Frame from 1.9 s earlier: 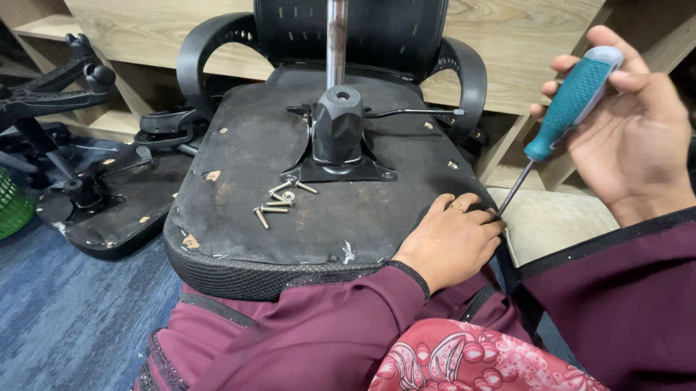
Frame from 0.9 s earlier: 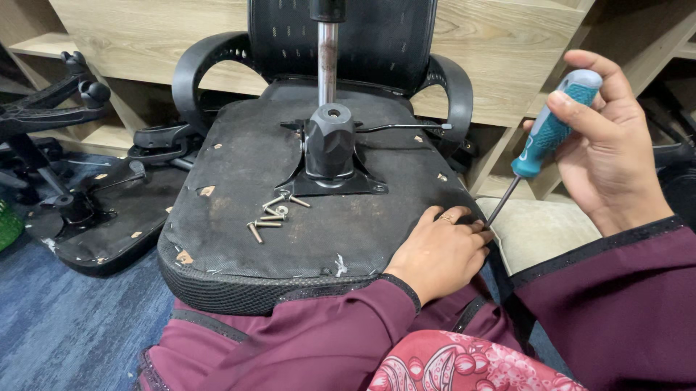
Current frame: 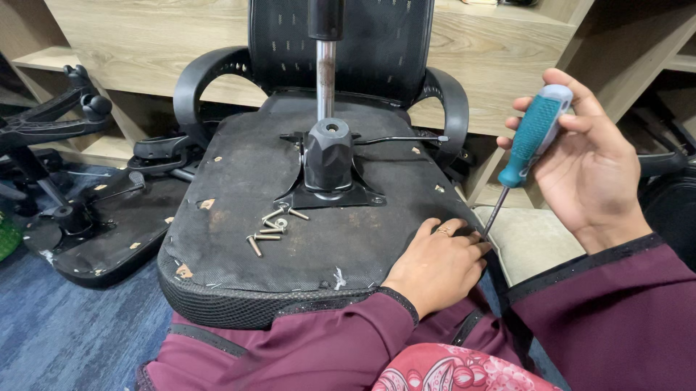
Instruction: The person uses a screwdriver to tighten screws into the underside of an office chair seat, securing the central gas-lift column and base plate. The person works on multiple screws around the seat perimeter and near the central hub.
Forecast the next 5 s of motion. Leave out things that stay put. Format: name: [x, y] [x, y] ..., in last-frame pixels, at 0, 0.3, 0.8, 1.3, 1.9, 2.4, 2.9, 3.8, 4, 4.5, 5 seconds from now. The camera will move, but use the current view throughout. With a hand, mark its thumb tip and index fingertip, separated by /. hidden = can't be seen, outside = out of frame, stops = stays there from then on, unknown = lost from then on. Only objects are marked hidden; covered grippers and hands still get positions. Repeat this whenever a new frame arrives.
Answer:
teal and grey screwdriver: [524, 154] [535, 159] [529, 157] [537, 160] [532, 161] [523, 158] [520, 157] [532, 159] [525, 157] [526, 156] [535, 160]
right hand: [573, 117]/[551, 75] [541, 122]/[555, 80] [541, 118]/[556, 73] [536, 117]/[562, 81] [533, 117]/[554, 78] [534, 127]/[551, 87] [557, 117]/[543, 76] [546, 121]/[550, 81] [574, 118]/[556, 73] [561, 127]/[554, 70] [572, 118]/[570, 77]

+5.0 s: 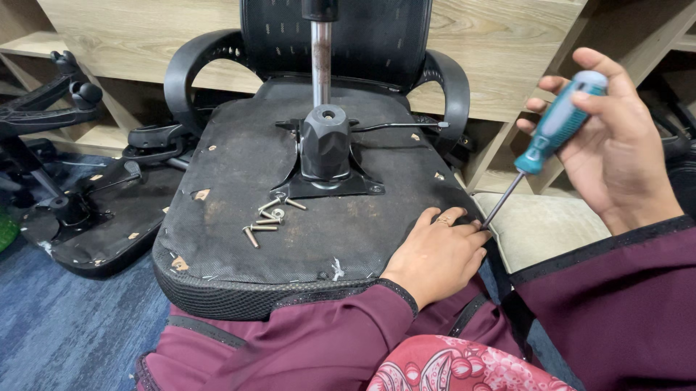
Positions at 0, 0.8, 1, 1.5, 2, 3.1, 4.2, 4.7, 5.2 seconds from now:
right hand: [583, 101]/[583, 56] [586, 97]/[574, 56] [557, 92]/[578, 61] [554, 99]/[571, 57] [553, 101]/[562, 61] [554, 103]/[576, 47] [579, 82]/[575, 53] [567, 92]/[564, 64] [567, 92]/[571, 59]

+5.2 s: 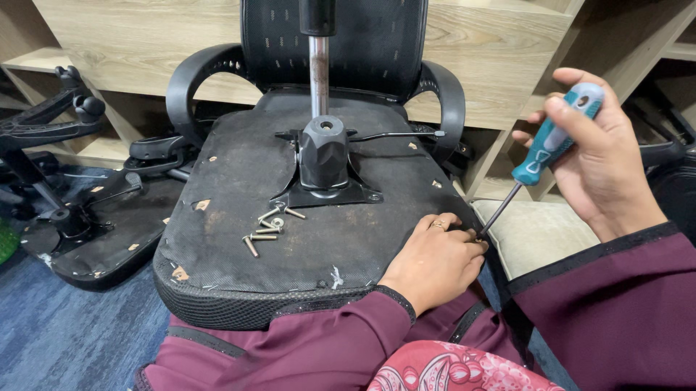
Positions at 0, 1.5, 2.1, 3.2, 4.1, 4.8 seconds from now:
teal and grey screwdriver: [541, 155] [527, 152] [537, 153] [540, 152] [516, 105] [467, 112]
left hand: [479, 260]/[481, 249] [479, 260]/[481, 249] [469, 267]/[465, 230] [416, 249]/[422, 222] stops
right hand: [554, 100]/[557, 69] [556, 107]/[559, 70] [546, 111]/[549, 81] [543, 115]/[547, 89] [530, 67]/[538, 44] [467, 85]/[473, 63]

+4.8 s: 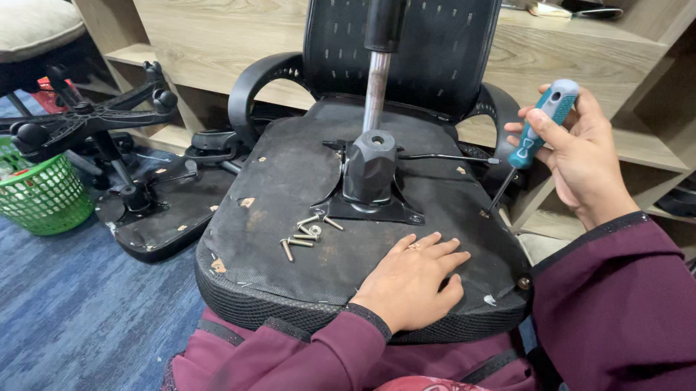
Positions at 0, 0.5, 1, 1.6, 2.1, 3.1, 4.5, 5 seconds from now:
teal and grey screwdriver: [530, 142] [540, 147] [549, 152] [536, 141] [536, 142] [547, 146] stops
right hand: [534, 115]/[544, 91] [560, 115]/[572, 71] [566, 118]/[597, 81] [559, 113]/[573, 78] [547, 124]/[576, 73] [590, 112]/[598, 71] [565, 114]/[576, 84] [576, 122]/[600, 85]

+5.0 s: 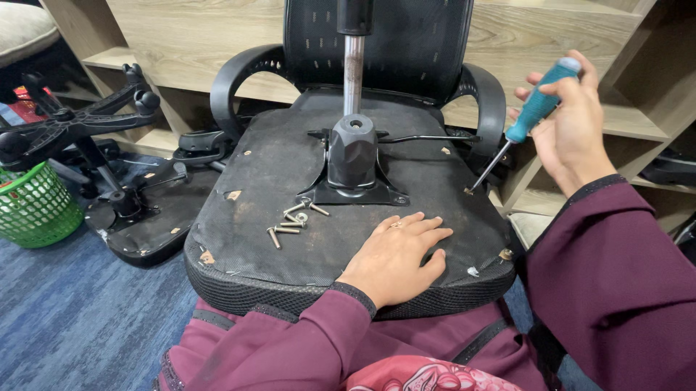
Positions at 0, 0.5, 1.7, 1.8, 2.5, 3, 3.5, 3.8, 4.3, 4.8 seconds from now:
teal and grey screwdriver: [525, 122] [524, 121] [511, 116] [518, 118] stops
right hand: [548, 93]/[570, 55] [551, 93]/[564, 59] [520, 89]/[538, 52] [513, 89]/[541, 51] [536, 95]/[554, 50] [545, 92]/[571, 46] [546, 96]/[566, 49] [521, 86]/[556, 46] [535, 79]/[560, 43] [530, 79]/[556, 39]

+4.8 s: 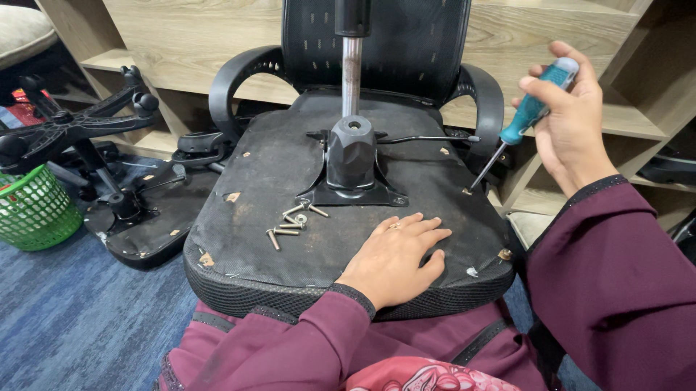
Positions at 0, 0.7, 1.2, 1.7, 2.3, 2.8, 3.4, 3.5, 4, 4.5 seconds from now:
teal and grey screwdriver: [522, 121] [520, 121] [521, 121] [525, 113] [515, 112] [490, 121] [453, 130] [454, 130] [447, 138] [454, 106]
long silver screw: [318, 211] [318, 211] [318, 211] hidden hidden [398, 198] [403, 190] stops
left hand: [439, 257]/[444, 231] [438, 258]/[443, 232] [439, 254]/[442, 234] [320, 211]/[325, 206] [370, 202]/[374, 197] [395, 197]/[403, 174] [401, 192]/[405, 180] [403, 193]/[403, 184] [398, 195]/[398, 188] [403, 198]/[396, 185]
right hand: [528, 80]/[554, 40] [542, 89]/[548, 50] [541, 76]/[541, 65] [540, 64]/[544, 56] [537, 61]/[537, 52] [511, 69]/[510, 62] [480, 81]/[479, 75] [480, 78]/[479, 76] [467, 85]/[463, 84] [484, 38]/[478, 35]

